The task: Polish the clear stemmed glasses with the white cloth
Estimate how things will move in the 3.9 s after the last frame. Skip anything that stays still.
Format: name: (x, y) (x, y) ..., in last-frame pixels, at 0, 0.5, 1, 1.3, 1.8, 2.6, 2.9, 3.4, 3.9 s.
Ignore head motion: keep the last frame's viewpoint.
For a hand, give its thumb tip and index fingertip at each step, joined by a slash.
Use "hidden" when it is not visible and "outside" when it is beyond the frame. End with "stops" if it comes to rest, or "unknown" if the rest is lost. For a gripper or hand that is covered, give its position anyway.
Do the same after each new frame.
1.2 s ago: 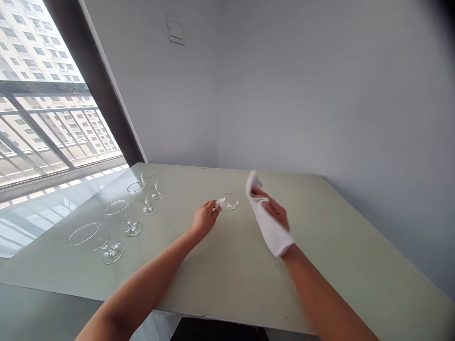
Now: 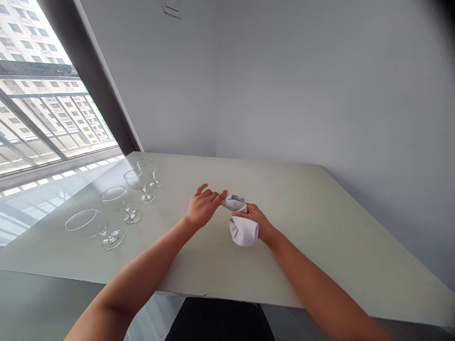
white cloth: (242, 224) (250, 216) (244, 217) (241, 219) (239, 220) (247, 217) (243, 219) (241, 218) (254, 195)
left hand: (218, 201)/(227, 194) (225, 206)/(228, 198) (226, 208)/(230, 201) (227, 210)/(227, 207) (225, 208)/(226, 199) (222, 202)/(228, 197) (226, 208)/(227, 205) (228, 215)/(218, 218) (225, 203)/(218, 214)
right hand: (234, 214)/(234, 215) (243, 203)/(238, 203) (242, 205)/(239, 206) (239, 220)/(239, 218) (235, 217)/(235, 215) (242, 203)/(237, 202) (237, 216)/(235, 213) (243, 220)/(232, 216) (253, 202)/(244, 192)

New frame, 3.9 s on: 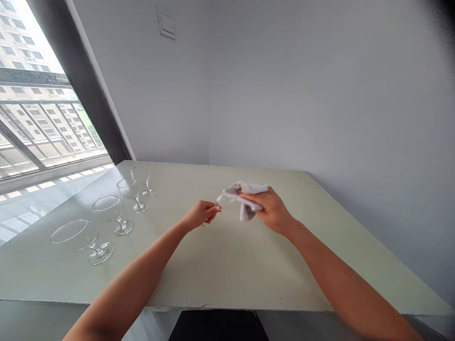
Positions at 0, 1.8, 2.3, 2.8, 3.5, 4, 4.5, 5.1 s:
white cloth: (249, 198) hidden (232, 216) (216, 227) (223, 224) (221, 236) stops
clear stemmed glass: (225, 198) (222, 205) (205, 194) (207, 202) (206, 196) (202, 187) (203, 185) (280, 170)
left hand: (221, 208)/(214, 219) (225, 213)/(227, 204) (209, 195)/(208, 192) (216, 199)/(217, 207) (214, 197)/(212, 196) (209, 194)/(200, 187) (215, 196)/(203, 187) (215, 206)/(213, 199)

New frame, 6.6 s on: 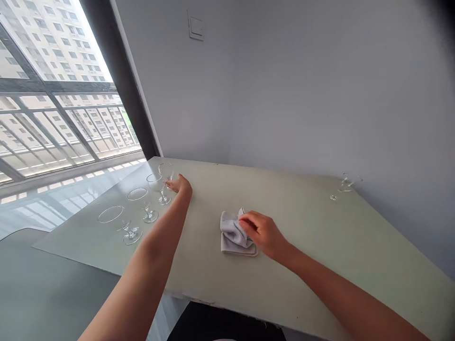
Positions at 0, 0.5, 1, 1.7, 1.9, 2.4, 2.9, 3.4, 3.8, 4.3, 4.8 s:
white cloth: (236, 235) (242, 223) (264, 203) (241, 217) (244, 213) (246, 201) (243, 203) (247, 209) (257, 213) (263, 220) (254, 224)
clear stemmed glass: (168, 176) (200, 174) (222, 182) (241, 198) (240, 195) (239, 194) (239, 194) (242, 200) (255, 204) (261, 213) (250, 220)
left hand: (178, 175)/(166, 176) (201, 180)/(200, 179) (217, 190)/(219, 187) (230, 197)/(236, 190) (231, 198)/(234, 190) (229, 197)/(232, 191) (228, 196)/(232, 190) (235, 203)/(239, 198) (240, 206)/(249, 199) (245, 215)/(250, 208) (240, 223)/(240, 220)
right hand: (244, 219)/(242, 225) (240, 208)/(238, 212) (275, 183)/(276, 188) (241, 205)/(235, 203) (248, 196)/(245, 200) (256, 192)/(255, 184) (243, 201)/(239, 199) (247, 216)/(238, 205) (256, 218)/(250, 217) (268, 218)/(262, 225) (257, 232)/(253, 234)

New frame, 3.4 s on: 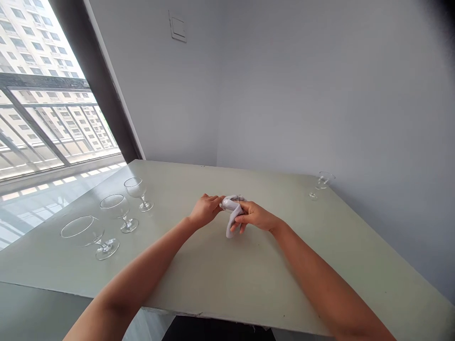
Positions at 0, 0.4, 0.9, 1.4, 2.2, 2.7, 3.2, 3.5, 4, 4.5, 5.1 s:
white cloth: (233, 212) (243, 216) (249, 223) (241, 228) (242, 225) (242, 227) (243, 230) (242, 235) (239, 236) (255, 203) (236, 206)
clear stemmed glass: (228, 203) (241, 206) (248, 215) (237, 223) (240, 213) (238, 217) (239, 219) (238, 226) (237, 221) (224, 215) (233, 209)
left hand: (222, 206)/(226, 201) (226, 209)/(235, 201) (231, 218)/(236, 211) (226, 226)/(226, 224) (230, 217)/(232, 212) (227, 222)/(228, 218) (229, 226)/(229, 222) (230, 234)/(223, 234) (231, 229)/(227, 223) (220, 224)/(220, 230) (226, 219)/(225, 217)
right hand: (234, 219)/(225, 208) (242, 221)/(236, 219) (254, 219)/(248, 228) (244, 234)/(240, 237) (248, 217)/(241, 221) (241, 226)/(239, 229) (241, 235)/(239, 238) (241, 244)/(237, 243) (240, 237)/(237, 240) (267, 217)/(255, 207) (240, 194)/(239, 203)

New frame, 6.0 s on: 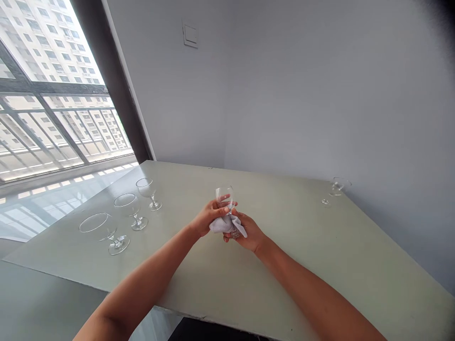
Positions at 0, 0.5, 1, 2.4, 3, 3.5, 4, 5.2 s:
white cloth: (228, 224) (238, 202) (226, 211) (227, 251) (227, 251) (227, 251) (227, 251) (215, 241)
clear stemmed glass: (225, 202) (210, 199) (212, 197) (280, 187) (315, 188) (311, 187) stops
clear stemmed glass: (149, 193) (149, 193) (149, 193) (149, 193) (149, 193) (149, 193) (147, 193) (183, 188)
left hand: (228, 207)/(231, 197) (218, 200)/(214, 198) (218, 197)/(223, 201) (232, 220)/(231, 208) (226, 225)/(233, 219) (193, 197)/(185, 194) (164, 194)/(151, 195) (187, 193)/(185, 188)
right hand: (236, 207)/(227, 217) (231, 210)/(230, 209) (228, 217)/(225, 209) (268, 198)/(266, 199) (305, 190)/(307, 190) (296, 203)/(298, 199) (237, 235)/(231, 236) (219, 263)/(214, 254)

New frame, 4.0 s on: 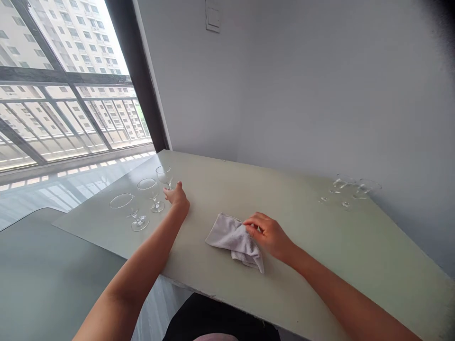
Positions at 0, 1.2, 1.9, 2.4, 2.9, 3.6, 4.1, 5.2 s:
white cloth: (235, 240) (226, 230) (239, 236) (268, 215) (237, 207) (239, 211) (255, 233) (256, 233)
clear stemmed glass: (166, 179) (199, 177) (210, 181) (226, 187) (233, 194) (242, 201) (257, 231) (254, 229)
left hand: (181, 182)/(169, 181) (202, 183)/(200, 177) (211, 186)/(211, 182) (221, 193)/(218, 192) (224, 198)/(229, 188) (230, 203)/(238, 194) (246, 235)/(253, 222) (244, 229)/(243, 230)
right hand: (250, 226)/(244, 226) (230, 250)/(225, 242) (254, 211)/(250, 218) (283, 197)/(279, 201) (239, 202)/(234, 194) (243, 213)/(237, 206) (261, 249)/(257, 249) (262, 249)/(260, 248)

